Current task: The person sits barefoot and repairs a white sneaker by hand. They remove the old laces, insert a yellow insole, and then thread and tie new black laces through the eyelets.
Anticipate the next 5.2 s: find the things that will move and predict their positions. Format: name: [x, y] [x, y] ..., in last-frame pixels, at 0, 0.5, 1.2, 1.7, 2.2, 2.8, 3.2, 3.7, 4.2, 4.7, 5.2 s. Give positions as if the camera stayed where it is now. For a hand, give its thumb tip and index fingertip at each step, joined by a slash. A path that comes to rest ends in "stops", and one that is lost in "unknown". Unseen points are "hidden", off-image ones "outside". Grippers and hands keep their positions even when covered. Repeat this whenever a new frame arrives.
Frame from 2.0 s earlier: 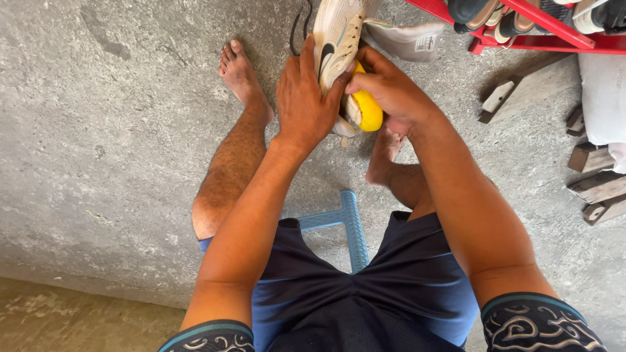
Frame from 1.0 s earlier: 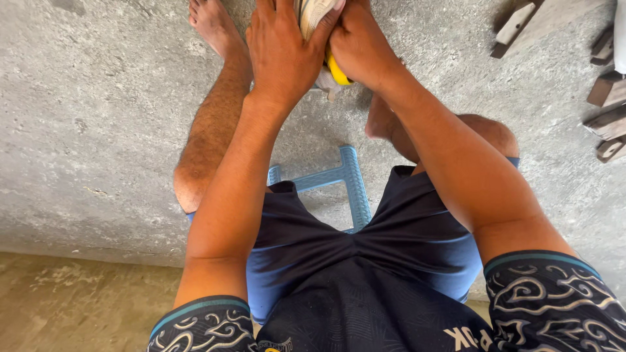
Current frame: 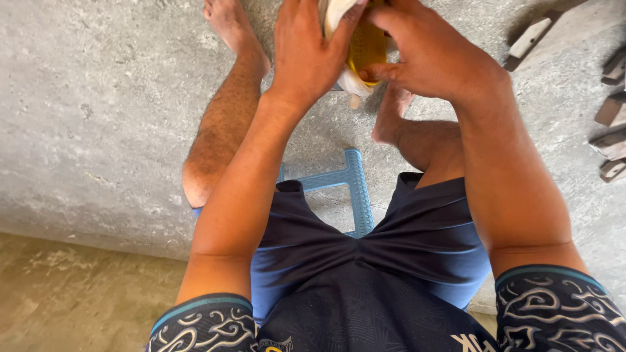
white Nike sneaker: [344, 24] [350, 18] [337, 12] [306, 13] [259, 17] outside outside outside [272, 26] [372, 185] [395, 223]
yellow insole: [366, 51] [351, 37] [328, 16] [289, 18] [253, 21] outside [230, 17] [260, 12] [270, 93] [336, 208] [350, 231]
black shoelace: outside outside outside outside outside hidden hidden hidden [332, 63] [524, 222] [491, 289]
left hand: [354, 6]/outside [364, 5]/outside outside outside outside outside outside outside [253, 46]/[238, 19] [356, 184]/[355, 159] [383, 220]/[397, 194]
right hand: [369, 74]/[359, 23] [341, 53]/[343, 34] unknown

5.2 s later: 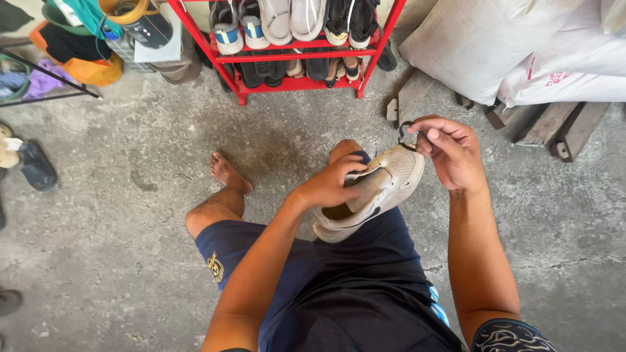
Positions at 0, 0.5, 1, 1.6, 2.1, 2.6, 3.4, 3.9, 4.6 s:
white Nike sneaker: [374, 193] [393, 227] [441, 260] [481, 275] [485, 269] [463, 268] [439, 265] [435, 265] [441, 260]
yellow insole: [337, 210] [379, 229] [400, 271] [421, 292] [420, 290] [418, 291] [414, 293] [408, 292] [417, 282]
black shoelace: [405, 135] [404, 177] [456, 192] [574, 245] outside [490, 233] [454, 223] [452, 224] [461, 216]
left hand: [362, 190]/[367, 167] [400, 161]/[405, 161] [471, 212]/[477, 206] [512, 262]/[519, 256] [488, 251]/[507, 219] [481, 231]/[474, 228] [455, 225]/[446, 219] [453, 230]/[445, 224] [456, 216]/[450, 206]
right hand: [431, 132]/[418, 127] [417, 207]/[414, 206] [489, 190]/[463, 198] outside outside [500, 242]/[500, 240] [468, 231]/[475, 232] [461, 235]/[467, 237] [468, 235]/[476, 235]

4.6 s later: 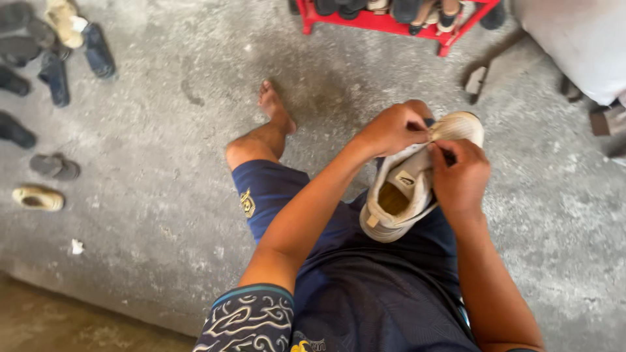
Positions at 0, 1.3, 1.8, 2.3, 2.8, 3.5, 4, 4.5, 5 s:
white Nike sneaker: [413, 178] [426, 178] [427, 184] [419, 184] [423, 185] [422, 183] [419, 183] [432, 188] [437, 190]
yellow insole: [392, 198] [382, 196] [383, 196] [386, 195] [378, 196] [382, 200] [382, 198] [384, 203] [391, 205]
black shoelace: [430, 137] [443, 113] [461, 121] [441, 130] [440, 117] [443, 153] [437, 150] [463, 152] [505, 119]
left hand: [427, 140]/[424, 134] [441, 121]/[433, 115] [447, 146]/[440, 139] [442, 123]/[433, 111] [436, 126]/[427, 120] [437, 164]/[434, 134] [429, 165]/[428, 134] [450, 165]/[452, 144] [468, 173]/[479, 139]
right hand: [432, 146]/[438, 145] [469, 110]/[472, 100] [480, 90]/[487, 88] [440, 136]/[443, 131] [458, 119]/[471, 113] [440, 185]/[437, 175] [430, 196]/[435, 184] [492, 163]/[484, 153] [619, 76]/[555, 0]

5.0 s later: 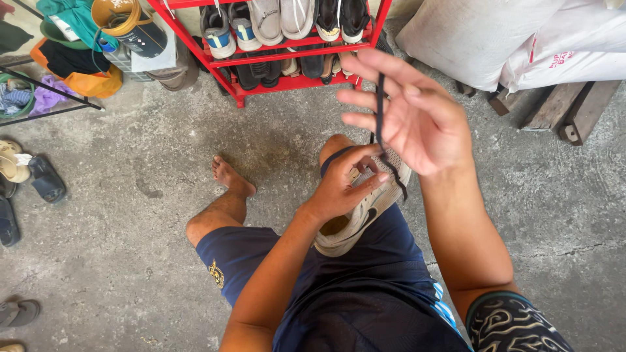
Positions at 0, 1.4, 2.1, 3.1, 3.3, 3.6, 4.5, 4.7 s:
black shoelace: [380, 132] [356, 146] [377, 139] [360, 151] [358, 152] [359, 154] [363, 162] [362, 162]
left hand: [384, 179]/[381, 151] [359, 154]/[371, 164] [355, 141]/[363, 147] [370, 169]/[366, 166] [370, 169]/[365, 167] [369, 170]/[364, 169] [374, 179]/[370, 176] [375, 180]/[371, 177]
right hand: [408, 89]/[362, 53] [359, 125]/[364, 113] [385, 137]/[386, 138] [380, 182]/[375, 172] [382, 189]/[374, 174] [380, 189]/[377, 178] stops

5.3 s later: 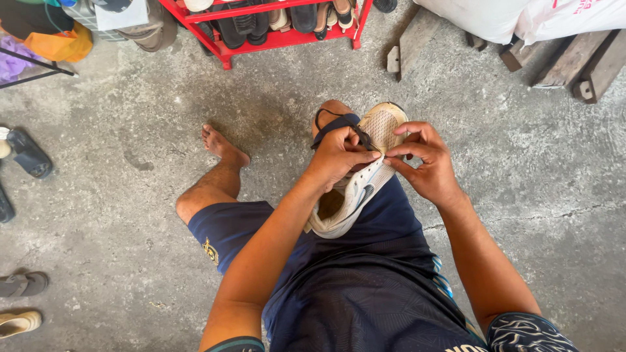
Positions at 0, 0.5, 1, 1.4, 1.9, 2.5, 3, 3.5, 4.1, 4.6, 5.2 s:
black shoelace: [362, 137] [383, 153] [385, 131] [389, 140] [386, 122] [403, 117] [403, 134] [389, 127] [415, 116] [379, 114] [385, 117]
left hand: [376, 154]/[354, 147] [381, 148]/[367, 138] [384, 154]/[379, 147] [385, 151]/[382, 143] [386, 146]/[382, 136] [392, 146]/[385, 140] [392, 153]/[387, 145] [385, 137]/[380, 131] [394, 152]/[390, 146] [375, 144]/[376, 129] [373, 153]/[371, 147]
right hand: [384, 163]/[387, 153] [393, 152]/[400, 148] [398, 142]/[397, 135] [384, 150]/[388, 143] [389, 151]/[386, 138] [410, 121]/[406, 110] [423, 115]/[420, 114] [391, 158]/[384, 138] [425, 114]/[421, 99] [386, 144]/[387, 138] [395, 145]/[396, 143]

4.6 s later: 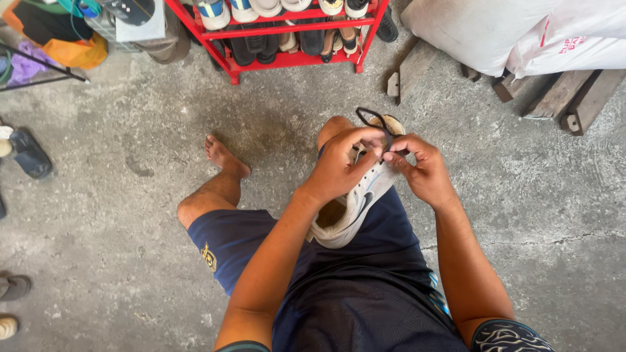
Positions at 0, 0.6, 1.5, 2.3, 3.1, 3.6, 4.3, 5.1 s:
white Nike sneaker: [362, 186] [360, 185] [360, 185] [362, 181] [360, 178] [360, 177] [361, 169] [357, 172]
yellow insole: [332, 212] [327, 208] [326, 211] [326, 209] [324, 204] [326, 206] [332, 198] [332, 198]
black shoelace: [381, 129] [386, 133] [389, 160] [385, 163] [385, 165] [384, 164] [378, 150] [368, 146]
left hand: [378, 156]/[379, 142] [374, 165]/[373, 159] [371, 167]/[372, 162] [372, 168]/[373, 162] [360, 152]/[367, 144] [360, 152]/[355, 152] [361, 145]/[361, 139] [357, 144]/[358, 140]
right hand: [386, 158]/[388, 152] [396, 159]/[396, 157] [385, 174]/[386, 163] [386, 172]/[385, 166] [390, 173]/[391, 169] [389, 170]/[391, 166] [384, 155]/[390, 152] [369, 150]/[370, 148]

